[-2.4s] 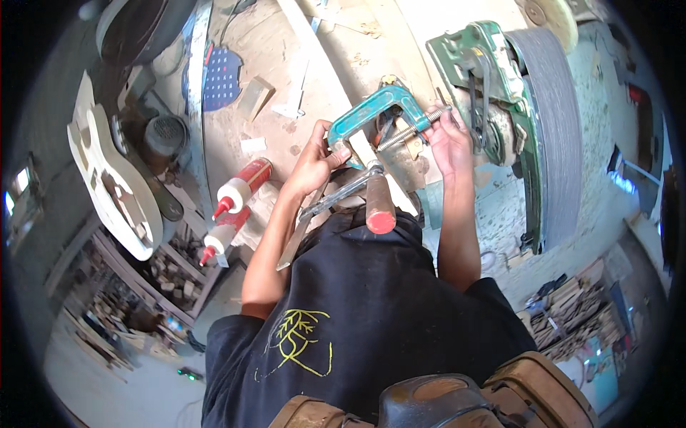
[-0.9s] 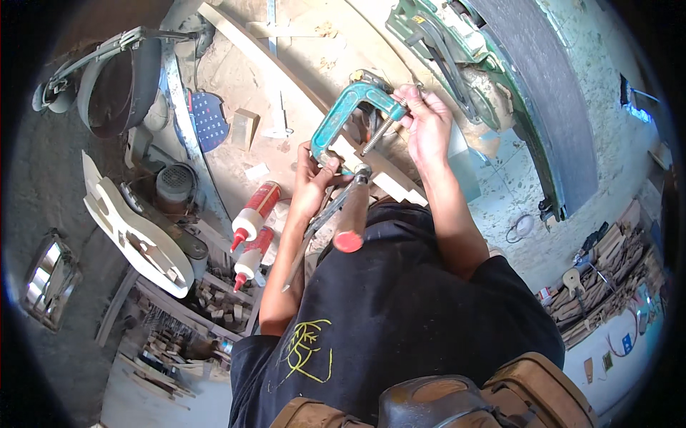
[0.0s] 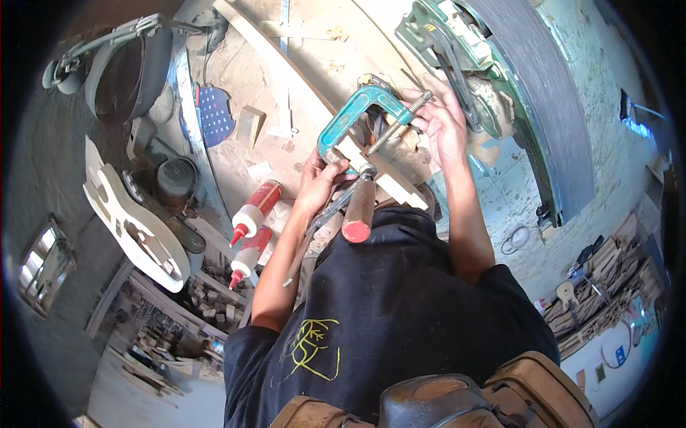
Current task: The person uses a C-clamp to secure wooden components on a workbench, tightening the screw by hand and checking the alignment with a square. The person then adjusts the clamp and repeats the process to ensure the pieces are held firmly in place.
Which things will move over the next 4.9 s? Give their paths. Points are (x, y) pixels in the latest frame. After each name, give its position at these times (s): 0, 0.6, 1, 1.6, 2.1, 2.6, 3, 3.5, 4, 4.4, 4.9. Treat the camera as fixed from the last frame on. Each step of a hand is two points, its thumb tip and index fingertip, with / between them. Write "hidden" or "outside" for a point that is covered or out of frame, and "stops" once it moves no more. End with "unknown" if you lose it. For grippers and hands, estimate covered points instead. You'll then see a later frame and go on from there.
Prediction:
teal C-clamp: (361, 101) (359, 105) (357, 105) (360, 107) (358, 107) (350, 113) (349, 113) (352, 111) (354, 111) (358, 104) (358, 114)
left hand: (345, 161)/(341, 143) (344, 163)/(340, 147) (343, 164)/(340, 147) (349, 151)/(347, 133) (349, 146)/(347, 129) (343, 154)/(341, 139) (340, 158)/(337, 144) (341, 156)/(338, 142) (344, 152)/(343, 141) (347, 149)/(345, 137) (348, 152)/(343, 143)
right hand: (430, 101)/(422, 84) (423, 101)/(416, 89) (420, 101)/(419, 100) (425, 94)/(436, 91) (418, 91)/(433, 90) (438, 122)/(422, 95) (435, 109)/(418, 94) (431, 89)/(405, 84) (418, 100)/(407, 97) (416, 87)/(408, 80) (426, 97)/(419, 90)

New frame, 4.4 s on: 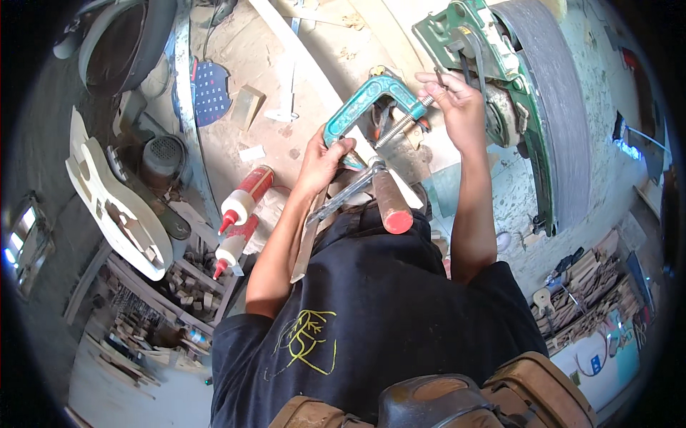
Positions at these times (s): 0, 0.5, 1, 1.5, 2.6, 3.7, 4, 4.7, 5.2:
teal C-clamp: (367, 95) (366, 105) (371, 112) (371, 110) (371, 110) (369, 97) stops
left hand: (350, 140)/(347, 128) (352, 143)/(346, 133) (357, 153)/(347, 144) (355, 150)/(346, 145) (352, 147)/(350, 142) (341, 145)/(340, 138) (341, 145)/(341, 136) stops
right hand: (430, 86)/(421, 77) (438, 97)/(430, 89) (445, 98)/(440, 78) (435, 85)/(432, 84) (423, 82)/(417, 74) (434, 95)/(427, 99) (439, 98)/(445, 122) (435, 93)/(426, 89) (443, 99)/(432, 97)

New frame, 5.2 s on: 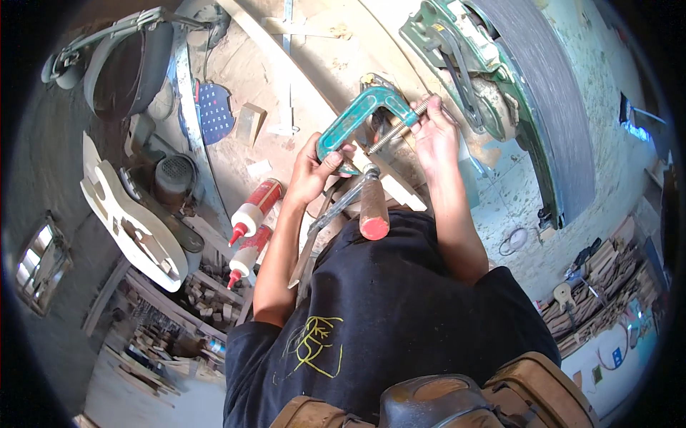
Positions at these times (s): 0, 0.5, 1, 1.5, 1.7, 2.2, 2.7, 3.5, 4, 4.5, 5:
teal C-clamp: (363, 106) (370, 119) (370, 118) (364, 121) (360, 120) (354, 121) (354, 117) (355, 124) (359, 124) (360, 122) (367, 111)
left hand: (342, 152)/(342, 142) (356, 161)/(346, 147) (356, 159)/(350, 149) (351, 163)/(342, 155) (348, 166)/(340, 157) (340, 168)/(332, 157) (340, 169)/(333, 156) (340, 166)/(335, 159) (345, 167)/(340, 156) (345, 166)/(337, 154) (361, 119)/(355, 135)
right hand: (436, 99)/(426, 97) (451, 102)/(437, 100) (453, 111)/(458, 113) (439, 101)/(447, 94) (440, 120)/(432, 94) (441, 113)/(425, 100) (411, 84)/(421, 95) (441, 106)/(420, 93) (435, 98)/(427, 92) (428, 92)/(437, 108) (432, 98)/(440, 110)

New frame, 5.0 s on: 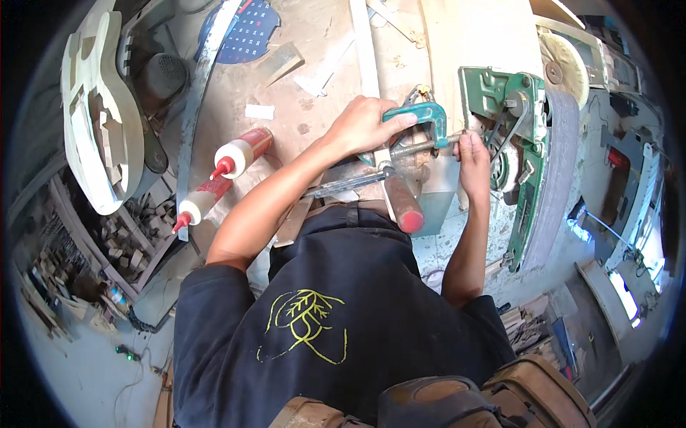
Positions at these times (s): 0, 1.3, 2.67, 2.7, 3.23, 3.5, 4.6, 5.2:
teal C-clamp: (408, 114) (399, 113) (398, 115) (398, 115) (410, 117) (413, 118) (426, 106) (407, 98)
left hand: (415, 119)/(391, 129) (386, 120)/(369, 126) (388, 121)/(371, 126) (389, 121)/(372, 125) (401, 120)/(388, 125) (402, 120)/(390, 126) (412, 114)/(405, 106) (399, 112)/(389, 105)
right hand: (463, 134)/(459, 145) (463, 137)/(447, 134) (449, 118)/(447, 141) (447, 118)/(447, 141) (442, 141)/(456, 129) (444, 139)/(462, 130) (455, 143)/(459, 124) (467, 117)/(456, 132)

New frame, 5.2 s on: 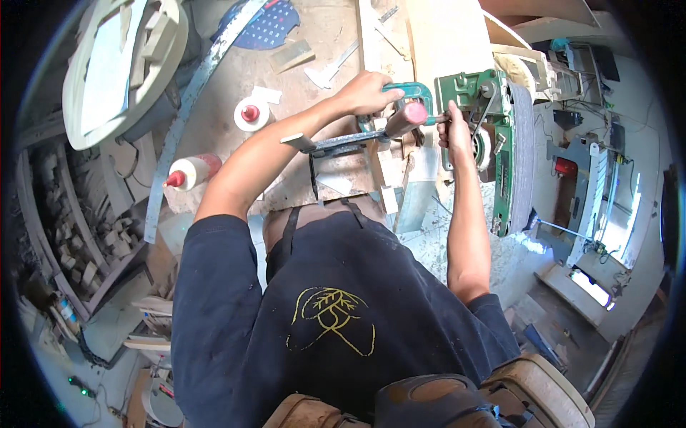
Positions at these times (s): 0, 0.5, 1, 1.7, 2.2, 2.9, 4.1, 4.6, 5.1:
teal C-clamp: (403, 90) (397, 94) (395, 97) (393, 93) (400, 101) (403, 113) (409, 108) (412, 111) (415, 113)
left hand: (403, 94)/(390, 94) (393, 105)/(376, 103) (392, 109)/(374, 107) (384, 105)/(367, 105) (398, 110)/(380, 106) (407, 114)/(389, 110) (408, 107)/(398, 110) stops
right hand: (448, 108)/(438, 122) (434, 109)/(432, 120) (431, 109)/(428, 121) (447, 104)/(434, 125) (430, 119)/(422, 132) (417, 134)/(424, 139) (442, 125)/(437, 123) (460, 115)/(439, 123) (444, 116)/(436, 109)

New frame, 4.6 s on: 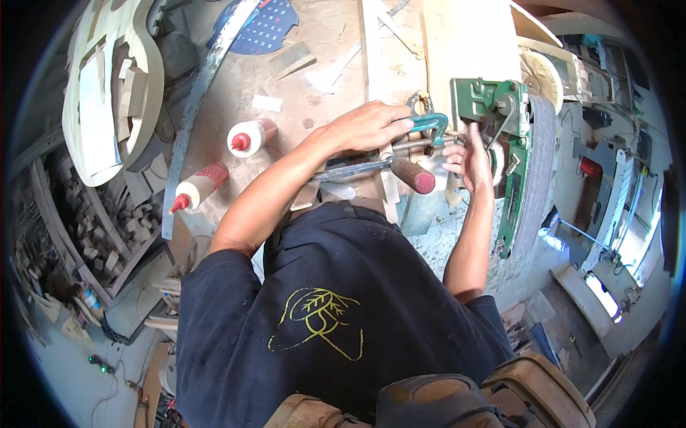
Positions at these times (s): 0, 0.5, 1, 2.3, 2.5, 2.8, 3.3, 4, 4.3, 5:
teal C-clamp: (419, 123) (421, 127) (423, 133) (415, 136) (416, 137) (416, 137) (412, 133) (405, 126) (397, 123) (400, 124)
left hand: (412, 126)/(403, 128) (412, 128)/(404, 131) (415, 136)/(404, 135) (407, 133)/(385, 136) (406, 137)/(387, 139) (406, 132)/(386, 138) (404, 134)/(372, 145) (391, 131)/(361, 144) (382, 139)/(359, 143) (389, 138)/(368, 139)
right hand: (474, 127)/(452, 132) (454, 129)/(448, 119) (456, 132)/(452, 128) (452, 128)/(444, 134) (453, 129)/(448, 118) (454, 126)/(448, 122) (453, 122)/(441, 110) (441, 144)/(439, 111) (432, 140)/(436, 114) (455, 141)/(440, 140)

